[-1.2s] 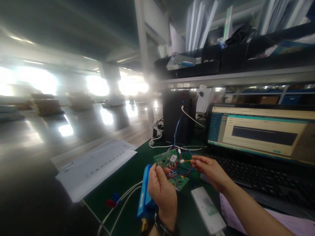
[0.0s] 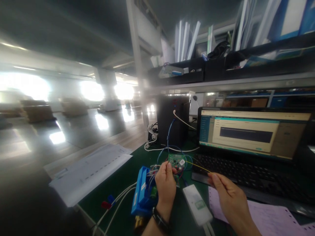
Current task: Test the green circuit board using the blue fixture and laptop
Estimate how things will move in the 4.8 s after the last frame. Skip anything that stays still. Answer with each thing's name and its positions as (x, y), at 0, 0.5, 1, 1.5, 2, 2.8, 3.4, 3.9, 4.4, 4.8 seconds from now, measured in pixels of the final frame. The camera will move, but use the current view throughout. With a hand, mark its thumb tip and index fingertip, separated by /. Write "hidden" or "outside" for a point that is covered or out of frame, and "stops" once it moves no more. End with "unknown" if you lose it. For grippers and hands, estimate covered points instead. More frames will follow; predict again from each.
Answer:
green circuit board: (177, 165) (183, 168) stops
thin yellow wire: (199, 167) (201, 175) stops
left hand: (170, 164)/(172, 166) (177, 165)/(178, 169) stops
right hand: (214, 178)/(210, 175) (216, 189)/(217, 189) (216, 189)/(217, 192) stops

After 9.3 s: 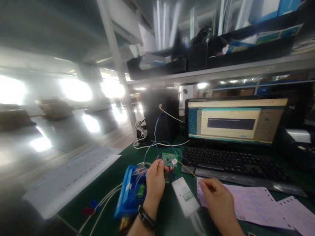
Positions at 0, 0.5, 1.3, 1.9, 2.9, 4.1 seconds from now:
green circuit board: (170, 163) (170, 164) (169, 164) (169, 164) (168, 166) (177, 169)
thin yellow wire: (188, 169) (188, 169) (188, 166) (186, 172) (183, 174) (191, 176)
left hand: (163, 161)/(165, 165) (164, 161)/(165, 165) (163, 161)/(164, 166) (162, 161)/(163, 166) (160, 162)/(162, 166) (172, 166)/(171, 176)
right hand: (201, 181)/(202, 184) (202, 181)/(202, 184) (205, 179)/(206, 169) (201, 180)/(200, 174) (192, 182)/(190, 183) (202, 189)/(201, 193)

